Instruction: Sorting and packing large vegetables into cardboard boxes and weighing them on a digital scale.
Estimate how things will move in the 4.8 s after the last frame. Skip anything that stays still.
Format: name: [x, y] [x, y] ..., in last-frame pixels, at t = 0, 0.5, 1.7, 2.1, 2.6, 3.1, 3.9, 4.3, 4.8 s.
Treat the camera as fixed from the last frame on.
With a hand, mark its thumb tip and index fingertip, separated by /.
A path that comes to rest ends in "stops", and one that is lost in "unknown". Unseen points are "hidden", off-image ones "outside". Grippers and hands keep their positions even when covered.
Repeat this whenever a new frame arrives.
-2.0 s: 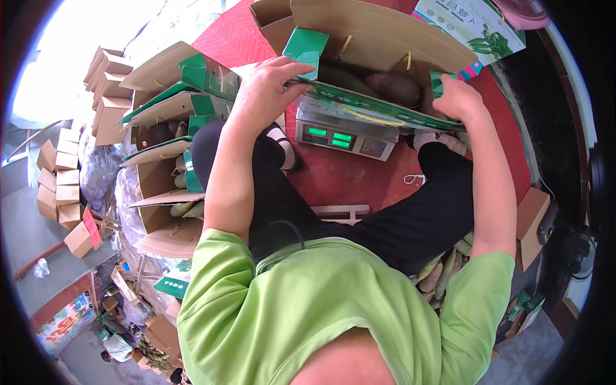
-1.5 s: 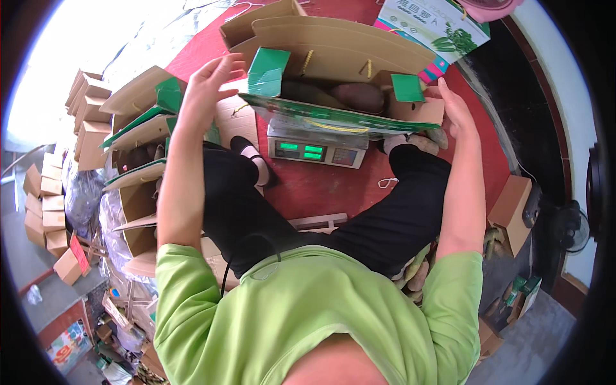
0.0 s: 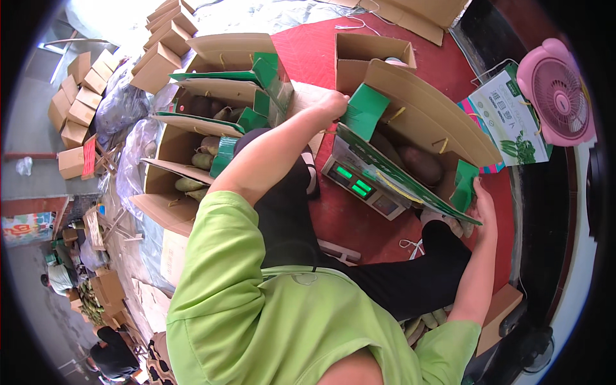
green and white cardboard gift box: [409, 149] [391, 143] [377, 134] [380, 132] [382, 133] [383, 135] [385, 138] [388, 141] [394, 139]
green and white cardboard gift box: hidden hidden [452, 311] [464, 291] [501, 247] [502, 231] [480, 133] [473, 121] [473, 121]
left hand: [351, 105]/[353, 108] [327, 91]/[330, 97] [311, 91]/[318, 95] [310, 95]/[320, 98] [311, 95]/[321, 97] [311, 96]/[319, 98] [313, 99]/[321, 100] [319, 97]/[322, 102] [281, 98]/[287, 97]
right hand: [478, 181]/[467, 185] [465, 167]/[454, 172] [459, 300]/[481, 300] [461, 294]/[461, 293] [498, 254]/[498, 255] [507, 247]/[510, 243] [473, 164]/[474, 163] [472, 177]/[478, 163] [472, 183]/[470, 184]

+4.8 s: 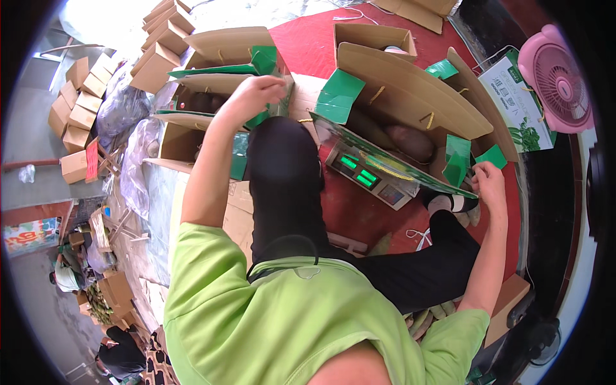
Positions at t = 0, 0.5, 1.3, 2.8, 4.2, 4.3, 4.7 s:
green and white cardboard gift box: [395, 125] [401, 127] [400, 126] [73, 195] [206, 266] stops
green and white cardboard gift box: [472, 101] [472, 101] [472, 101] [472, 101] [472, 101] [472, 101] [447, 134]
left hand: [277, 89]/[283, 88] [271, 174]/[273, 168] [287, 109]/[295, 109] [39, 174]/[42, 165] [158, 285]/[145, 274] [120, 272]/[111, 265] [181, 118]/[185, 100]
right hand: [477, 168]/[474, 169] [467, 175]/[465, 179] [468, 172]/[461, 168] outside [258, 138]/[253, 129] [328, 99]/[322, 89] [424, 160]/[437, 149]

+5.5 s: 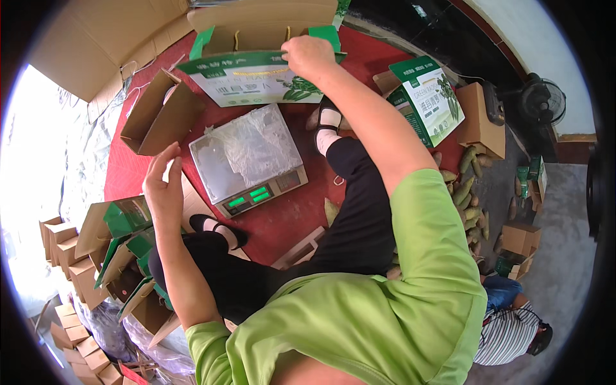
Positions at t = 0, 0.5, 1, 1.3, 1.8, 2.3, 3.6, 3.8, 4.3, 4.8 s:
green and white cardboard gift box: [265, 60] [234, 109] [225, 129] [234, 135] [246, 131] [247, 124] [241, 134] [233, 141] [219, 167] [202, 160]
plump brown radish: [357, 121] [357, 121] [357, 121] [357, 121] [357, 121] [354, 119] [358, 127] [367, 105] [207, 151] [246, 168]
left hand: [179, 160]/[177, 146] [197, 176]/[176, 140] [203, 190]/[203, 185] [200, 195]/[199, 189] [195, 195]/[193, 189] [193, 201]/[193, 195] [195, 207]/[198, 196] [198, 210]/[200, 199] [206, 213]/[206, 208] [203, 220]/[208, 210]
right hand: [289, 59]/[289, 59] [281, 123]/[276, 124] [269, 151]/[264, 144] [366, 115]/[361, 108] [339, 178]/[338, 175] [348, 127]/[348, 119] [353, 141]/[363, 120] [361, 111]/[374, 85] [233, 156]/[199, 125] [271, 169]/[253, 166]

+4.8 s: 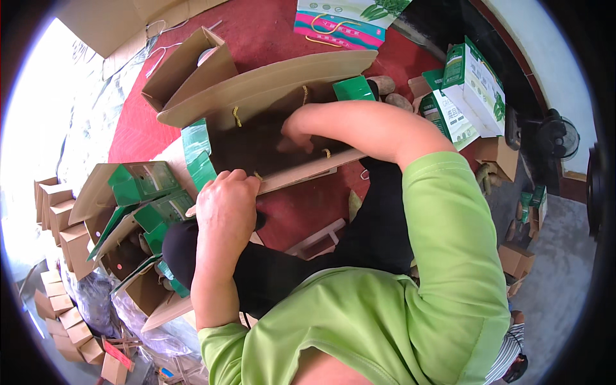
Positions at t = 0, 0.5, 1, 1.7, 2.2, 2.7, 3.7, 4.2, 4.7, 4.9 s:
green and white cardboard gift box: [269, 125] [291, 127] [296, 123] [298, 126] [290, 127] [278, 133] [300, 129] [285, 119] [293, 124] [287, 125]
plump brown radish: [292, 146] hidden hidden hidden [315, 144] stops
stout brown radish: [415, 231] [415, 231] [415, 231] [405, 229] [443, 155] [295, 122] hidden hidden [311, 118] [311, 118]
brownish radish: hidden hidden hidden hidden hidden hidden hidden [383, 256] [404, 234] [414, 222]
left hand: [247, 195]/[254, 185] [246, 185]/[250, 176] [243, 179]/[241, 170] [249, 181]/[245, 173] [256, 193]/[260, 182] [252, 193]/[262, 180] [245, 176]/[248, 166] [232, 173]/[233, 167] [245, 185]/[250, 173] [250, 187]/[253, 177]
right hand: [314, 152]/[291, 145] [266, 117]/[247, 97] [415, 161]/[415, 154] [394, 228]/[409, 225] [434, 159]/[445, 144] [310, 134]/[282, 95] [415, 141]/[415, 128] [390, 233]/[393, 231] [383, 252]/[393, 250] [389, 250]/[397, 248]

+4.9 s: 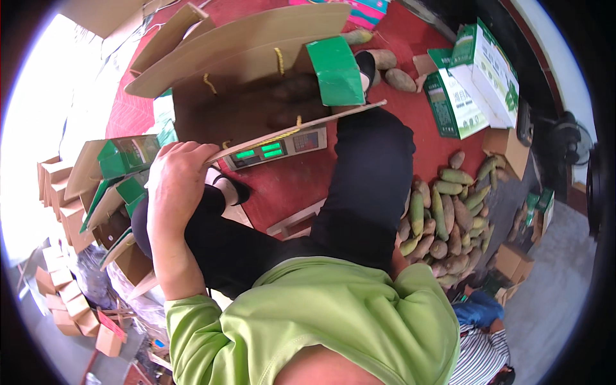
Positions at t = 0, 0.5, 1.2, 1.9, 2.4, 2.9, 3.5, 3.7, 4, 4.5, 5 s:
green and white cardboard gift box: [255, 91] [247, 91] [241, 95] [265, 102] [263, 87] [258, 81] [259, 91] [253, 88] [247, 93] [242, 92] [243, 98]
brownish radish: [404, 208] [438, 171] [241, 93] hidden hidden hidden [237, 130] stops
long green radish: [416, 226] [416, 226] [416, 226] [416, 226] [416, 226] [387, 220] [405, 190] [412, 178] [423, 156] [374, 8] [233, 113]
left hand: [211, 157]/[216, 146] [213, 161]/[219, 152] [213, 158]/[220, 154] [213, 149]/[218, 141] [190, 147]/[187, 131] [183, 149]/[181, 130] [189, 166]/[191, 149] [192, 169]/[199, 152] stops
right hand: [377, 235]/[386, 233] [427, 177]/[442, 162] [251, 107]/[226, 78] [368, 37]/[355, 10] [389, 185]/[390, 180] [370, 215]/[385, 209] [370, 204]/[382, 196] [380, 201]/[389, 189] [414, 160]/[425, 145] [431, 30]/outside [215, 88]/[207, 54]

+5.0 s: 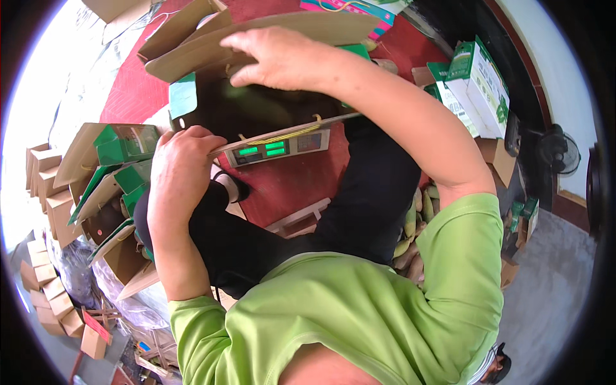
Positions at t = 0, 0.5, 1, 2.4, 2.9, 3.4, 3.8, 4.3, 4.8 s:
green and white cardboard gift box: [265, 91] [277, 101] [284, 88] [271, 87] [271, 88] [278, 98] [280, 95] [279, 87] [277, 87]
green radish with pale tip: [411, 214] [411, 214] [410, 206] [463, 102] [315, 63] [309, 87] [305, 102] [301, 116] [301, 116]
left hand: [211, 154]/[220, 142] [204, 147]/[210, 137] [197, 147]/[204, 137] [212, 153]/[219, 142] [213, 149]/[222, 141] [210, 150]/[218, 138] [205, 142]/[208, 129] [195, 150]/[199, 129] [214, 157]/[207, 132]
right hand: [241, 78]/[233, 45] [430, 109]/[430, 98] [402, 192]/[408, 184] [482, 118]/[499, 104] [350, 52]/[345, 27] [426, 104]/[424, 96] [396, 194]/[399, 189] [386, 215]/[386, 208] [411, 188]/[418, 177]

